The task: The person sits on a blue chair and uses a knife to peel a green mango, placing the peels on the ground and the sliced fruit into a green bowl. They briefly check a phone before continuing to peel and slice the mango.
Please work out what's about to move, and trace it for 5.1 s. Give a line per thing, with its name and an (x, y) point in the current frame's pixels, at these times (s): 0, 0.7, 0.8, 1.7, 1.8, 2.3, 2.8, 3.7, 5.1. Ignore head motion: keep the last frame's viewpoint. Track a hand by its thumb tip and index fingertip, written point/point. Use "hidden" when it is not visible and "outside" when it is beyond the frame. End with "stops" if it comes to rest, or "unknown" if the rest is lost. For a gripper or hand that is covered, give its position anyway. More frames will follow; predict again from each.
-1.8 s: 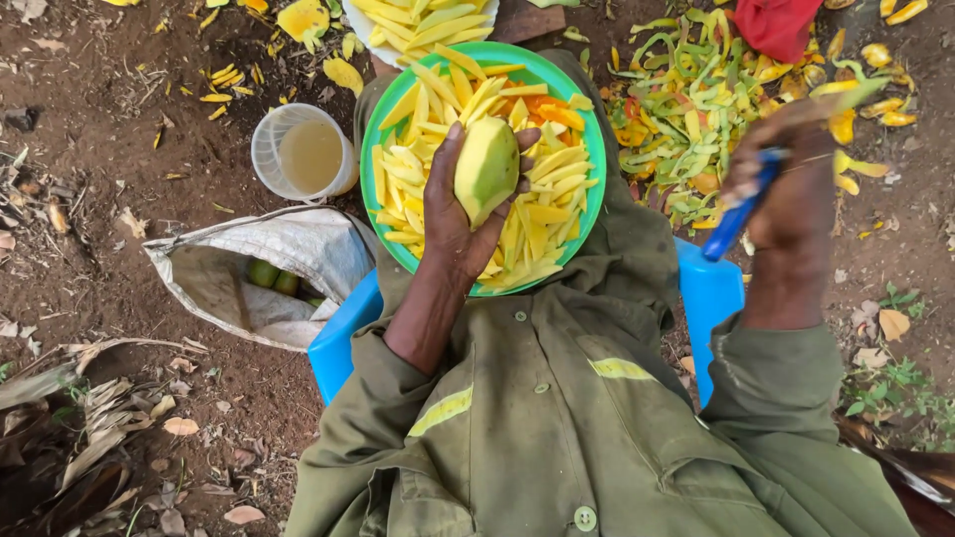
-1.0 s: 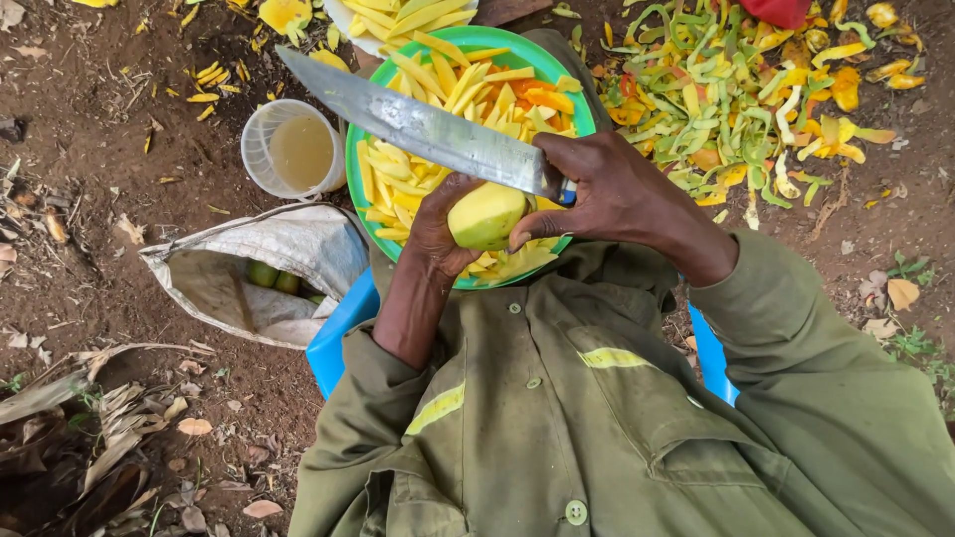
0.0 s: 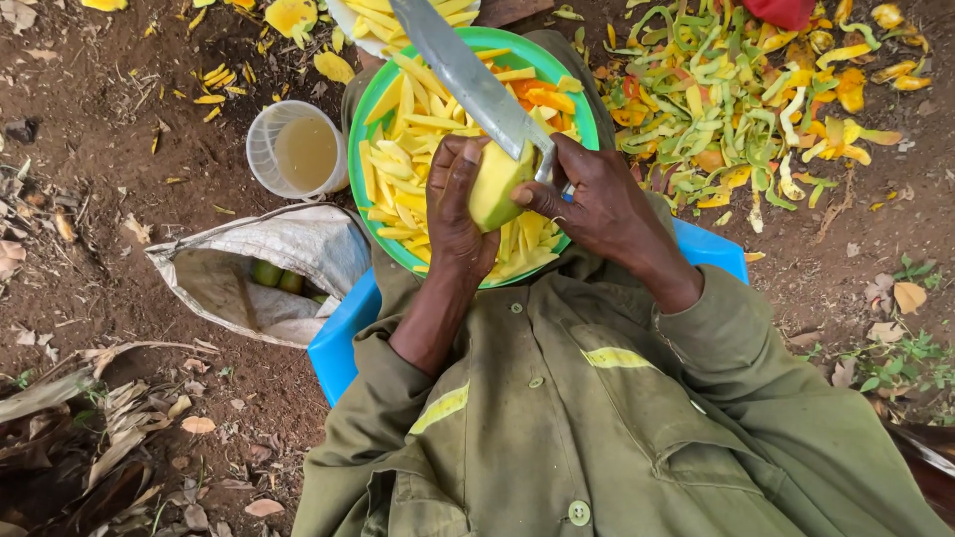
large knife with blue handle: (489, 101) (478, 108) (475, 114) (478, 124) (476, 128) (478, 125) (460, 145) (510, 116) (471, 132)
left hand: (470, 143)/(476, 155) (479, 146)/(493, 122) (480, 147)/(490, 123) (485, 135)/(490, 120) (484, 137)/(488, 119) (482, 137)/(489, 132) (461, 142)/(480, 138) (472, 149)/(495, 135) (467, 138)/(490, 122)
right hand: (516, 185)/(547, 180) (501, 199)/(546, 162) (502, 197)/(542, 163) (515, 191)/(542, 180) (519, 188)/(544, 189) (510, 192)/(545, 188) (502, 192)/(535, 207) (516, 208)/(560, 164) (503, 192)/(515, 154)

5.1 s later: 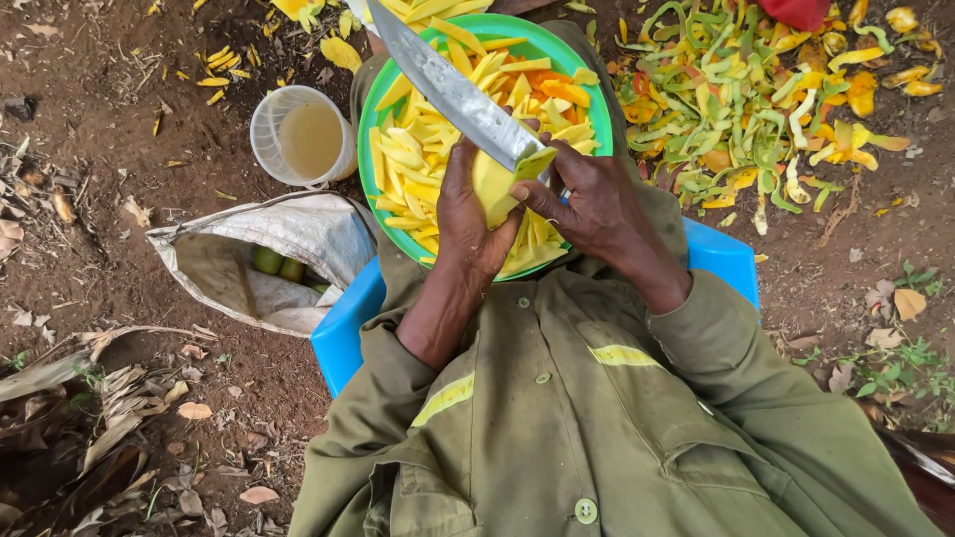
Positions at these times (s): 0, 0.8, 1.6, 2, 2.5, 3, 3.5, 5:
green-yellow mango: (500, 180) (495, 158) (510, 182) (510, 178) (507, 178) (502, 157) (520, 174) (522, 186)
large knife with blue handle: (486, 124) (867, 129) (506, 112) (503, 114) (490, 130) (553, 101) (625, 105) (507, 123)
left hand: (482, 130)/(506, 114) (461, 124)/(507, 113) (492, 144)/(513, 126) (488, 134)/(502, 113) (470, 138)/(492, 118) (460, 124)/(502, 113) (496, 137)/(526, 134) (502, 139)/(515, 146)
right hand: (518, 186)/(530, 148) outside/(856, 116) (526, 192)/(576, 157) (519, 202)/(573, 165) (525, 190)/(564, 192) (587, 159)/(596, 198) (596, 189)/(620, 162) (537, 187)/(566, 172)

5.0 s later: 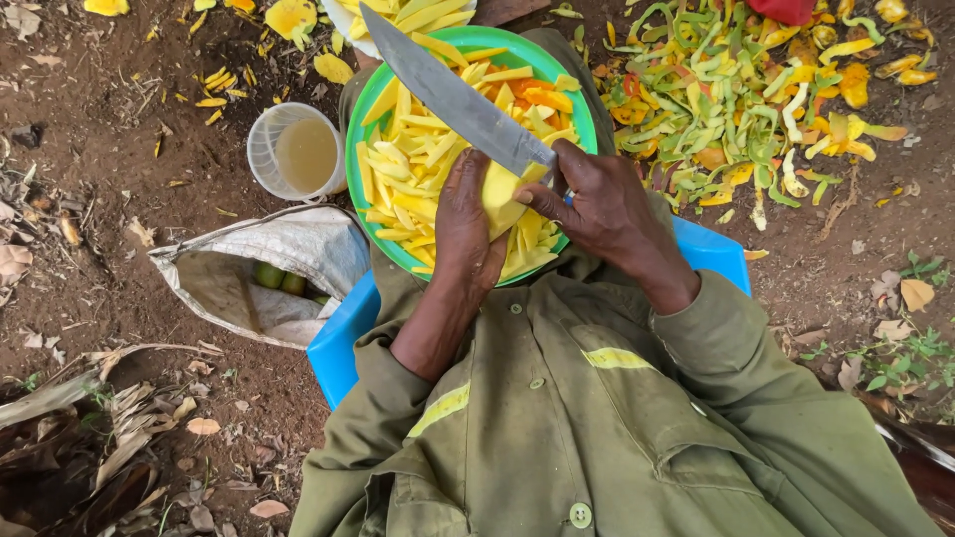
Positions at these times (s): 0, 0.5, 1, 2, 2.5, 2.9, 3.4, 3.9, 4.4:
green-yellow mango: (506, 191) (506, 183) (491, 175) (508, 197) (495, 172) (454, 124) (439, 107) (448, 110) (457, 86)
large knife with blue handle: (486, 130) (494, 122) (487, 126) (489, 142) (490, 104) (457, 52) (431, 38) (450, 41) (433, 89)
left hand: (483, 145)/(497, 151) (472, 134)/(487, 151) (448, 140)/(469, 132) (485, 159)/(500, 146) (475, 131)/(491, 121) (431, 77)/(442, 76) (416, 59)/(422, 57) (410, 61)/(430, 76) (397, 88)/(415, 91)
right hand: (519, 191)/(549, 174) (524, 185)/(540, 174) (518, 188)/(540, 196) (517, 210)/(561, 169) (508, 188)/(564, 141) (465, 138)/(525, 89) (447, 119)/(506, 80) (460, 106)/(500, 109) (461, 139)/(483, 161)

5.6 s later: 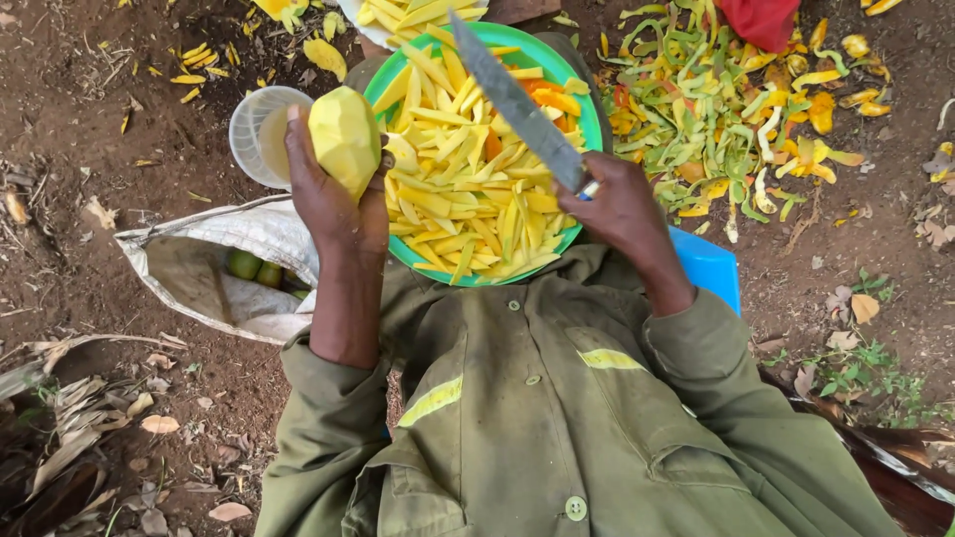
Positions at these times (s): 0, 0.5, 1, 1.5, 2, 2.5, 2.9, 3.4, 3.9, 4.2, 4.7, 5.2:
green-yellow mango: (345, 140) (337, 142) (333, 160) (303, 160) (303, 159) (309, 161) (312, 162) (312, 164) (313, 165) (357, 166) (382, 175) (374, 174)
large knife with blue handle: (537, 134) (604, 105) (513, 129) stops
black keypad mobile phone: hidden hidden hidden hidden hidden hidden hidden hidden hidden (667, 345) (735, 271) (731, 265)
left hand: (293, 115)/(318, 112) (285, 112)/(320, 122) (283, 135)/(304, 134) (251, 135)/(276, 133) (252, 137)/(273, 133) (258, 138)/(278, 131) (264, 138)/(282, 127) (261, 133)/(285, 124) (257, 135)/(286, 127) (304, 132)/(365, 128) (339, 140)/(380, 137) (329, 136)/(367, 144)
right hand: (550, 193)/(575, 190) (577, 168)/(624, 101) (539, 191)/(562, 159) (635, 276)/(642, 239) (648, 313)/(640, 289) (637, 273)/(633, 271) (638, 277)/(637, 277) (655, 333)/(667, 340) (642, 325)/(645, 325) (647, 372)/(680, 326) (722, 285)/(741, 266) (715, 281)/(740, 257)

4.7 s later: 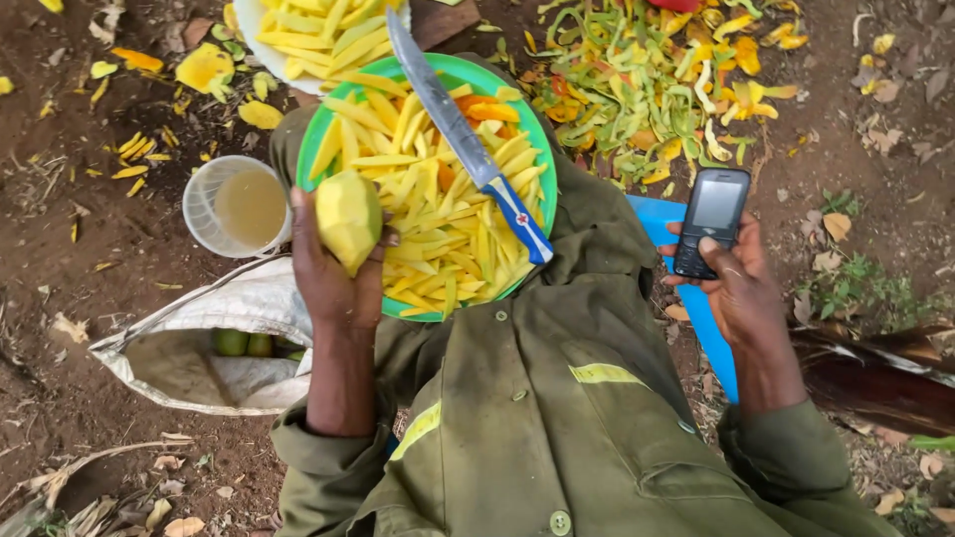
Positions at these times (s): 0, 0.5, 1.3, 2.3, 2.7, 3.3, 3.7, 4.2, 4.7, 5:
green-yellow mango: (348, 219) (340, 221) (335, 220) (318, 223) (257, 221) (273, 231) stops
black keypad mobile phone: (712, 224) (706, 219) (698, 215) (671, 248) hidden hidden hidden hidden hidden hidden
left hand: (296, 196)/(336, 183) (285, 195)/(325, 194) (277, 201)/(322, 191) (257, 206)/(304, 186) (187, 212)/(229, 191) (206, 224)/(245, 192) (211, 226)/(251, 201) (216, 220)/(253, 208) (221, 222)/(266, 211) (214, 224)/(255, 210)
right hand: (703, 240)/(716, 217) (696, 238)/(713, 209) (702, 241)/(707, 203) (648, 281)/(684, 232) (652, 314)/(655, 303) (620, 254)/(621, 256) (613, 272)/(615, 280) (616, 263)/(622, 307) (602, 268)/(614, 277) (637, 316)/(633, 295)

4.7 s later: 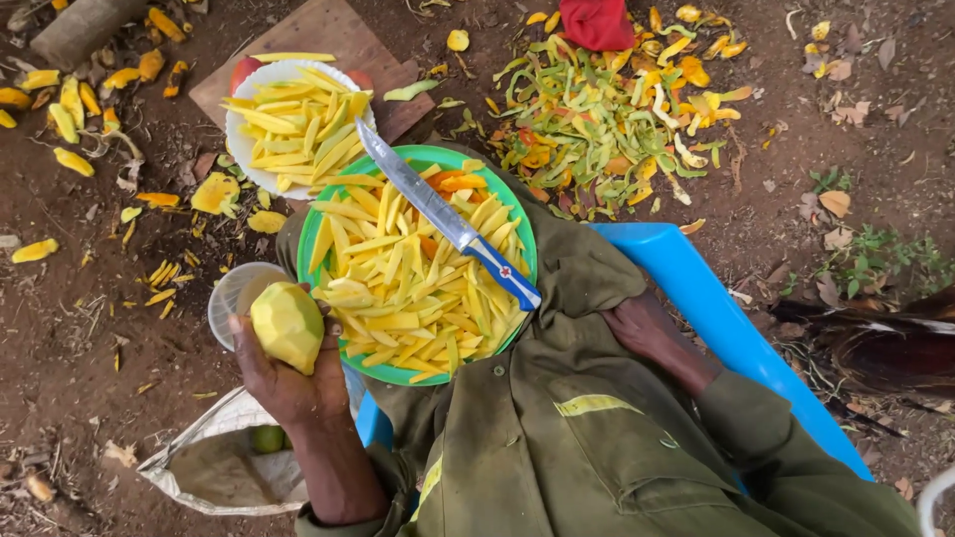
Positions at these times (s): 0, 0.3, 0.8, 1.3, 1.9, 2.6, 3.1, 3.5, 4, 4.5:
green-yellow mango: (286, 325) (281, 328) (273, 327) (274, 328) (276, 334) (291, 329) (353, 293) (342, 300) (345, 297) (355, 268)
black keypad mobile phone: hidden hidden (636, 313) (659, 329) hidden hidden hidden hidden hidden hidden
left hand: (232, 328)/(270, 311) (226, 332)/(260, 311) (218, 332)/(249, 306) (218, 328)/(250, 301) (215, 339)/(252, 300) (236, 331)/(271, 297) (319, 302)/(336, 263) (330, 301)/(333, 267) (307, 299)/(336, 275) (340, 277)/(332, 238)
right hand: (593, 297)/(608, 302) (638, 335)/(632, 316) (628, 318)/(644, 323) (668, 349)/(626, 308) (632, 320)/(627, 314) (628, 291)/(615, 296) (625, 300)/(619, 307) (603, 314)/(608, 326) (602, 310)/(606, 309) (486, 293)/(504, 258)

